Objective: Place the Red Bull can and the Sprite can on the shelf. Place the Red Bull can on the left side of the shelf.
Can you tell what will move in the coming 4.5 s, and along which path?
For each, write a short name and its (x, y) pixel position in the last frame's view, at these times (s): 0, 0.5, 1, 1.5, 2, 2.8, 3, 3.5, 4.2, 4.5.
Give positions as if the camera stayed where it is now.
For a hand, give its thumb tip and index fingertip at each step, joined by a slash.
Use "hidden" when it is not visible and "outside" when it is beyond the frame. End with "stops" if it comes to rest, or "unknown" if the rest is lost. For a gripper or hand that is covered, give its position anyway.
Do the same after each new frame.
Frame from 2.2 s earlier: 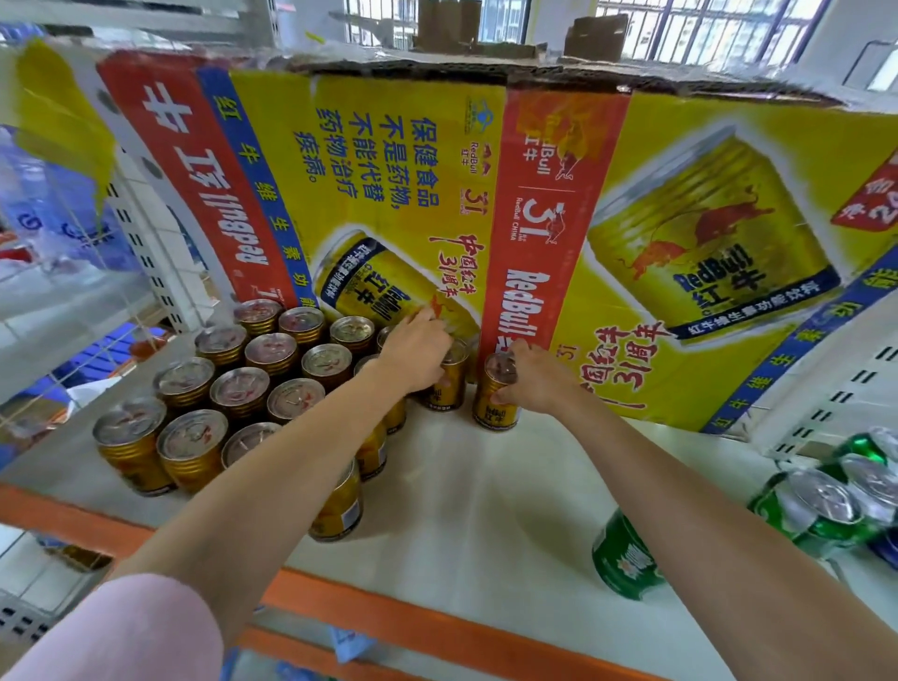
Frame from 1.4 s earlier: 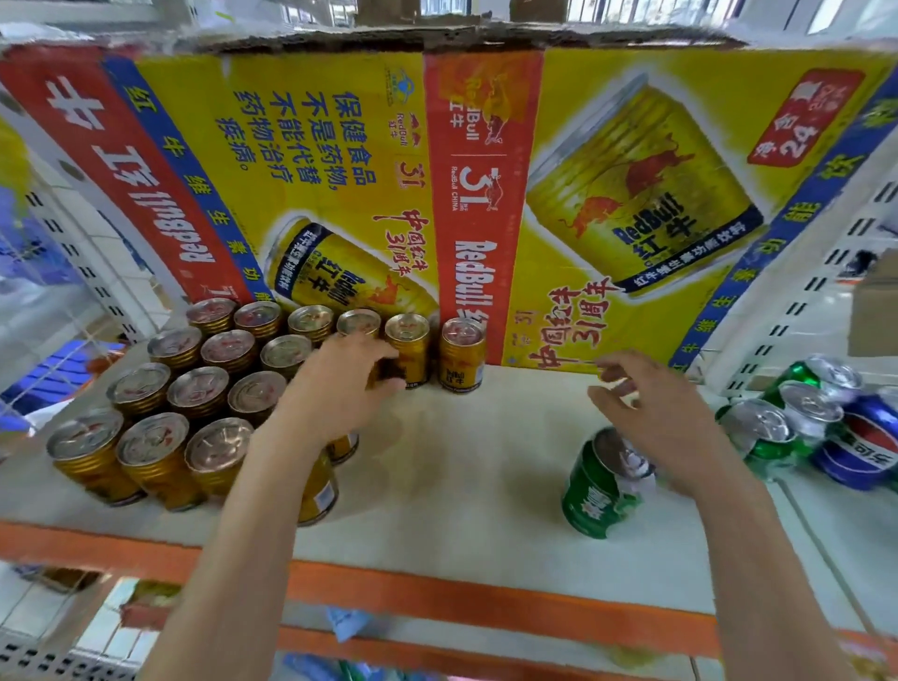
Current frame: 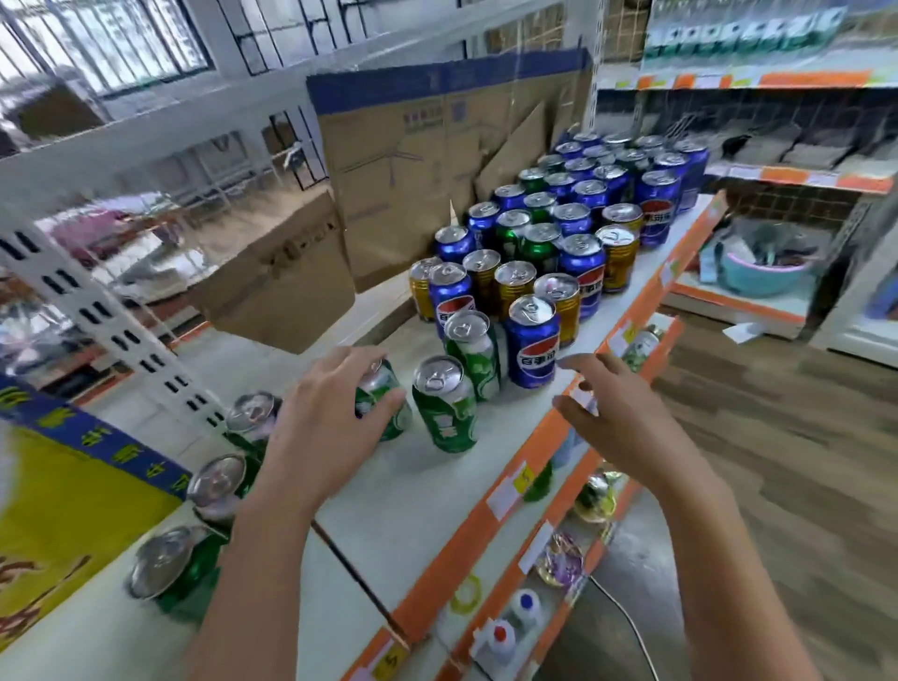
gold Red Bull can: (515, 286) (515, 286) (518, 279) (344, 235) outside outside outside outside outside outside
gold Red Bull can: (558, 306) (558, 306) (558, 297) (438, 219) outside outside outside outside outside outside
left hand: (404, 383)/(394, 340) (503, 287)/(505, 250) (525, 293)/(519, 245) (378, 239)/(311, 180) outside outside outside outside outside outside/(27, 607)
right hand: (552, 391)/(553, 352) (564, 300)/(550, 257) (558, 317)/(548, 260) (426, 251)/(426, 160) outside outside outside outside (232, 643)/(240, 560) (384, 523)/(392, 459)

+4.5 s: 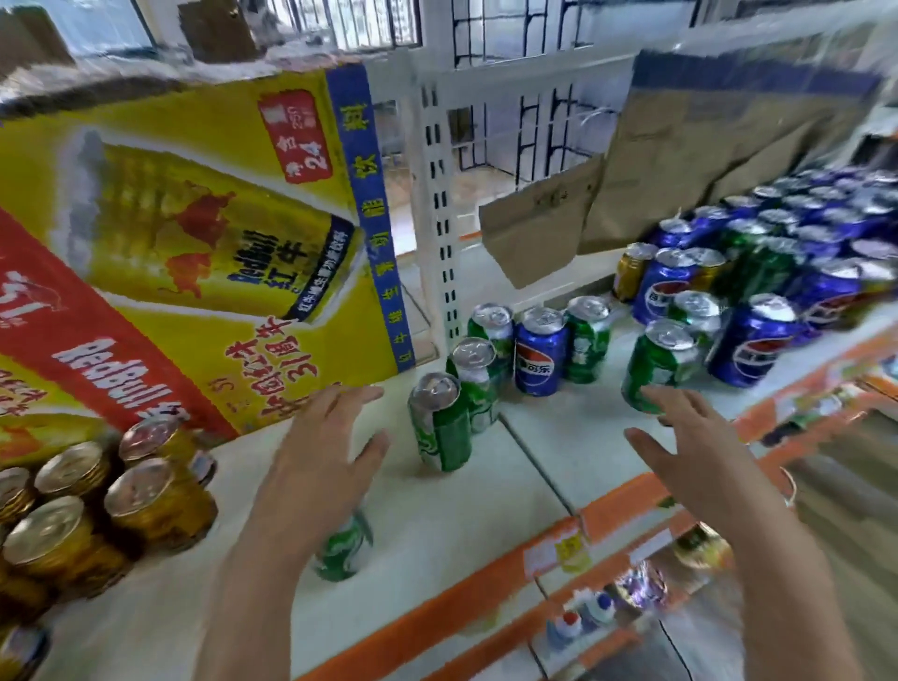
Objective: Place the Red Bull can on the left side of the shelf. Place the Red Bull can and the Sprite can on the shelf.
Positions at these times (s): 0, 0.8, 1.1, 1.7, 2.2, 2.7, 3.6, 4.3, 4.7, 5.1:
gold Red Bull can: (634, 271) (634, 271) (641, 257) (625, 269) (616, 198) (228, 422) (50, 619) (31, 620) (31, 620) hidden
gold Red Bull can: (704, 268) (704, 268) (714, 266) (713, 277) (719, 211) (401, 377) (136, 581) (147, 566) (147, 566) hidden
left hand: (386, 421)/(383, 377) (665, 249)/(664, 229) (649, 264)/(653, 245) (636, 273)/(633, 246) (663, 190)/(599, 149) (266, 417)/(187, 349) (62, 627)/(10, 554) (169, 556)/(148, 506) (417, 431)/(403, 387) (593, 367)/(578, 333)
right hand: (626, 425)/(635, 381) (817, 289)/(823, 254) (737, 273)/(729, 240) (713, 273)/(723, 246) (711, 224)/(731, 165) (392, 399)/(364, 301) (115, 614)/(87, 520) (360, 476)/(347, 429) (576, 424)/(569, 383) (753, 384)/(747, 346)

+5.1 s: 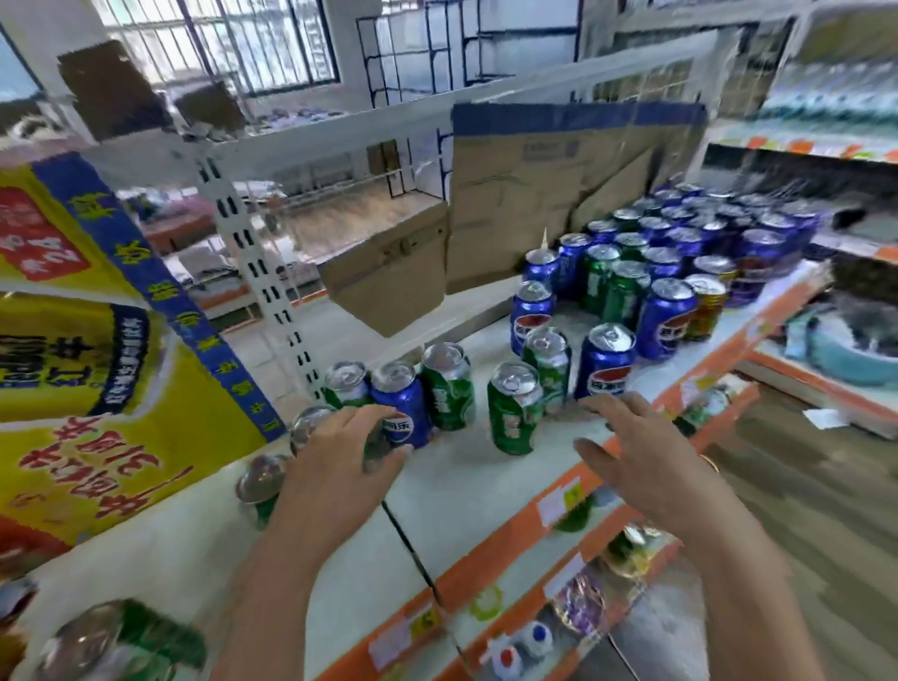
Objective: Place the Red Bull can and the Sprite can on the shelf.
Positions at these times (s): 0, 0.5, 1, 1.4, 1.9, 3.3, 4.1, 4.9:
gold Red Bull can: (703, 305) (703, 305) (703, 305) (703, 305) (703, 305) (697, 252) outside outside
gold Red Bull can: (716, 271) (716, 271) (716, 271) (716, 271) (716, 271) (771, 217) outside outside
left hand: (411, 435)/(401, 397) (507, 395)/(488, 362) (539, 363)/(530, 332) (626, 347)/(617, 314) (755, 274)/(734, 249) (731, 256)/(700, 205) outside outside
right hand: (571, 430)/(569, 389) (623, 382)/(620, 348) (646, 371)/(643, 335) (737, 386)/(735, 356) (795, 277)/(788, 255) (782, 231)/(750, 194) outside outside

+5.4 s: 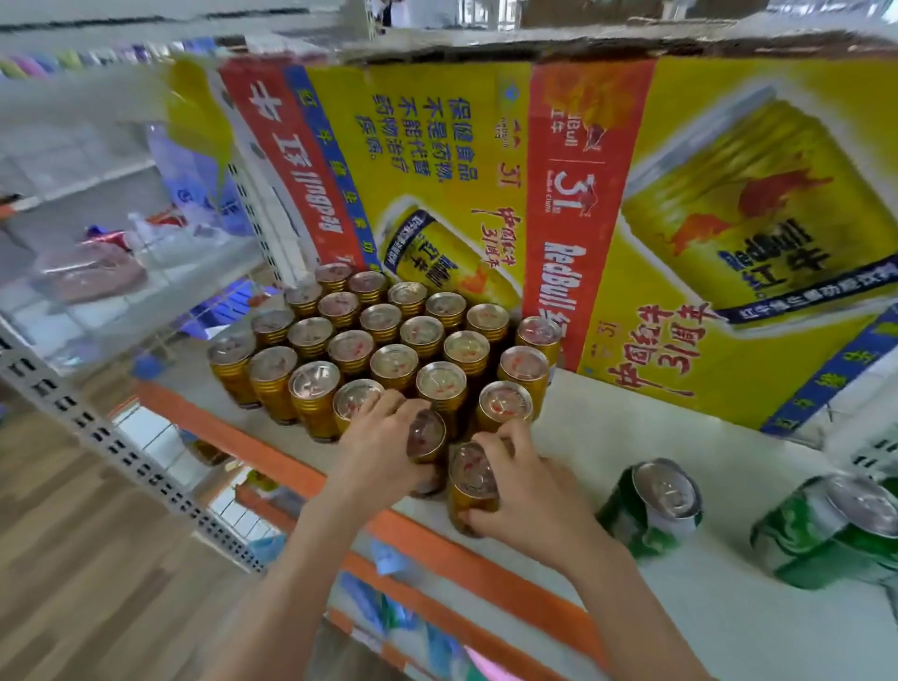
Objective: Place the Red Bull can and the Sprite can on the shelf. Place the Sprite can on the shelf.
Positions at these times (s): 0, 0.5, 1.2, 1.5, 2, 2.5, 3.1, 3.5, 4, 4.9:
gold Red Bull can: (474, 487) (469, 464) (463, 461) stops
green Sprite can: (650, 508) (650, 508) (650, 508) (650, 508) (650, 508) (663, 507) (692, 408) (701, 403) (705, 400) (718, 382)
green Sprite can: (822, 531) (822, 531) (822, 531) (822, 531) (822, 531) (818, 531) (768, 433) (766, 421) (777, 424) (786, 401)
left hand: (439, 467)/(428, 391) (415, 458)/(426, 394) (423, 456)/(419, 401) (421, 459)/(426, 402) (651, 501)/(655, 430) (708, 540)/(696, 448) (715, 417)/(706, 359) (726, 404)/(710, 346) (751, 391)/(698, 359) outside
right hand: (460, 508)/(472, 431) (451, 480)/(474, 407) (446, 471)/(479, 404) (444, 472)/(474, 400) (677, 475)/(680, 417) (805, 533)/(837, 456) (756, 428)/(780, 383) (743, 419)/(777, 374) (767, 412)/(797, 383) outside

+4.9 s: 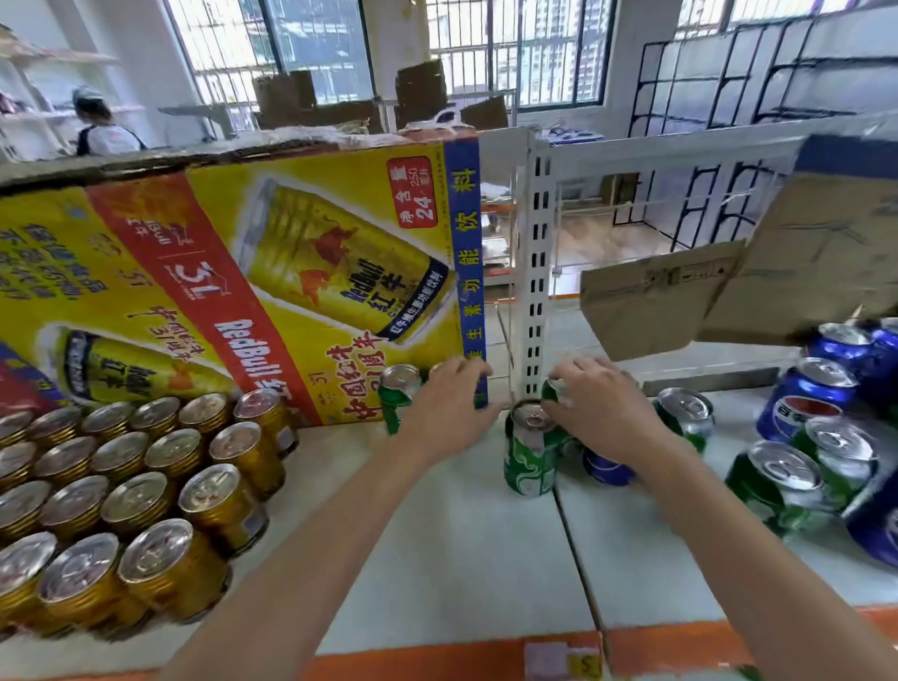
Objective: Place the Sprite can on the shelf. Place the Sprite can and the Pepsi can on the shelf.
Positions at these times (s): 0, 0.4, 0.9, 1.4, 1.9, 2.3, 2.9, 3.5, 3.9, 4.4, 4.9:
green Sprite can: (532, 448) (537, 448) (451, 453) (389, 450) (394, 454) (392, 450) (396, 443) (396, 429) stops
green Sprite can: (561, 400) (561, 400) (529, 420) (462, 452) (455, 447) (455, 448) (447, 440) (453, 426) stops
green Sprite can: (775, 487) (775, 487) (775, 487) (775, 487) (775, 487) (775, 487) (775, 487) (775, 487) (775, 487) (775, 487) (748, 488)
left hand: (503, 398)/(491, 363) (566, 449)/(531, 391) (481, 445)/(438, 406) (415, 436)/(365, 404) (419, 440)/(405, 392) (414, 418)/(364, 399) (407, 426)/(388, 395) (496, 480)/(484, 440) (674, 484)/(662, 440) (818, 493)/(766, 423) (808, 506)/(759, 445)
right hand: (540, 394)/(548, 368) (573, 406)/(586, 371) (512, 422)/(526, 389) (449, 461)/(443, 402) (441, 454)/(458, 398) (444, 452)/(465, 402) (442, 446)/(455, 390) (652, 518)/(656, 468) outside outside (799, 465)/(777, 405)

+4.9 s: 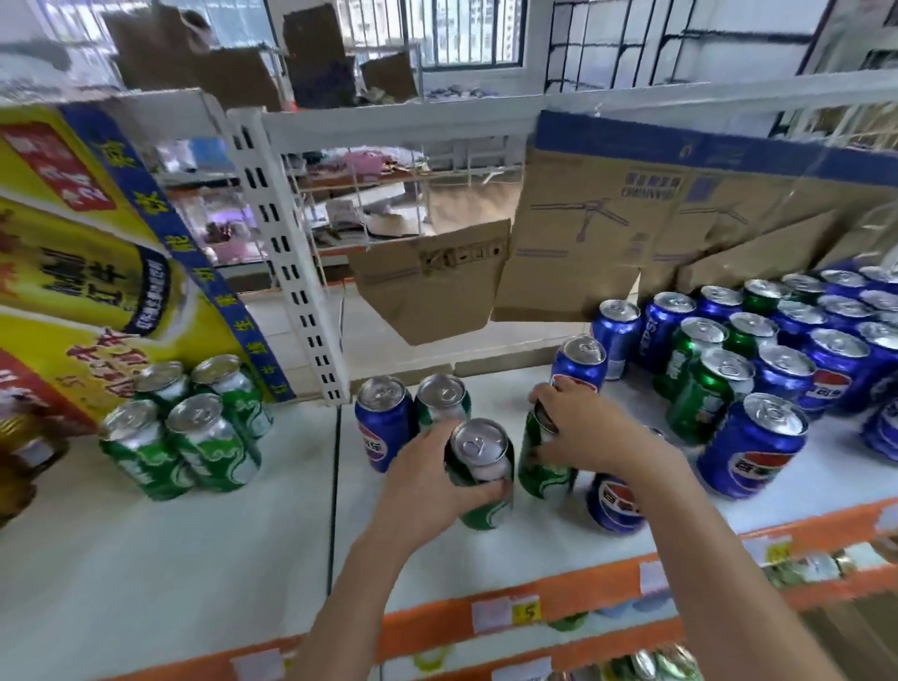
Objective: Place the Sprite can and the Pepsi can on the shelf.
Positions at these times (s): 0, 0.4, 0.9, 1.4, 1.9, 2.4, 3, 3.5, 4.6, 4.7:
green Sprite can: (480, 473) (268, 495) (104, 518) (115, 511) (110, 508) (104, 511) (111, 507) stops
green Sprite can: (547, 452) (343, 510) (184, 516) (179, 517) (189, 498) (185, 498) (192, 497) stops
left hand: (509, 491)/(485, 432) (296, 506)/(263, 462) (119, 518)/(111, 489) (106, 494)/(109, 461) (114, 484)/(81, 477) (105, 488)/(73, 480) (156, 468)/(135, 451) (391, 473)/(388, 434) (637, 371)/(630, 340) (630, 371)/(620, 338)
right hand: (525, 448)/(524, 388) (303, 525)/(310, 440) (122, 548)/(162, 464) (135, 537)/(174, 446) (161, 512)/(192, 429) (160, 511)/(180, 433) (241, 498)/(254, 449) (535, 507)/(557, 457) (724, 376)/(743, 345) (698, 378)/(725, 344)

